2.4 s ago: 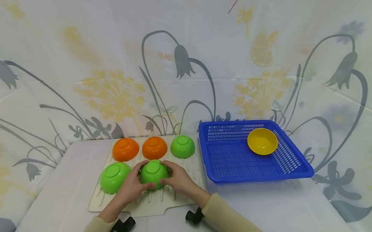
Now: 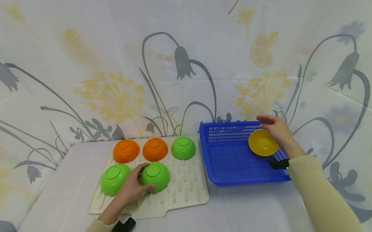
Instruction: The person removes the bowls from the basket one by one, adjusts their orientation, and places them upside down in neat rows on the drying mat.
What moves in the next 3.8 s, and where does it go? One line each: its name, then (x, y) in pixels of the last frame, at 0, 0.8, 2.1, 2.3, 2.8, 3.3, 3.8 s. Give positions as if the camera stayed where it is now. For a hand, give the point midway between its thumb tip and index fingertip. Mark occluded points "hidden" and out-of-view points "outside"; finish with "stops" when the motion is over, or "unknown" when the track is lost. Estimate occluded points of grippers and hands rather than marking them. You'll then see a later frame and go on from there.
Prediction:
yellow plastic bowl: (263, 143) (262, 143) (240, 146) (237, 146) (227, 152) (216, 165) (201, 178)
left hand: (155, 173) (155, 173) (155, 173) (155, 174) (155, 173) (155, 170) (171, 176)
right hand: (259, 120) (270, 134) (246, 136) (243, 135) (235, 140) (224, 151) (210, 162)

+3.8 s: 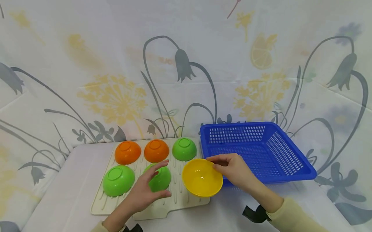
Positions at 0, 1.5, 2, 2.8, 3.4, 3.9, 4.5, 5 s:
yellow plastic bowl: (202, 178) (187, 182) (181, 179) (183, 180) (182, 181) (178, 181) (183, 177) (189, 176)
left hand: (172, 176) (178, 179) (176, 180) (174, 179) (174, 179) (174, 180) (180, 175) (185, 172)
right hand: (211, 162) (201, 170) (197, 169) (192, 173) (192, 174) (188, 176) (189, 174) (196, 173)

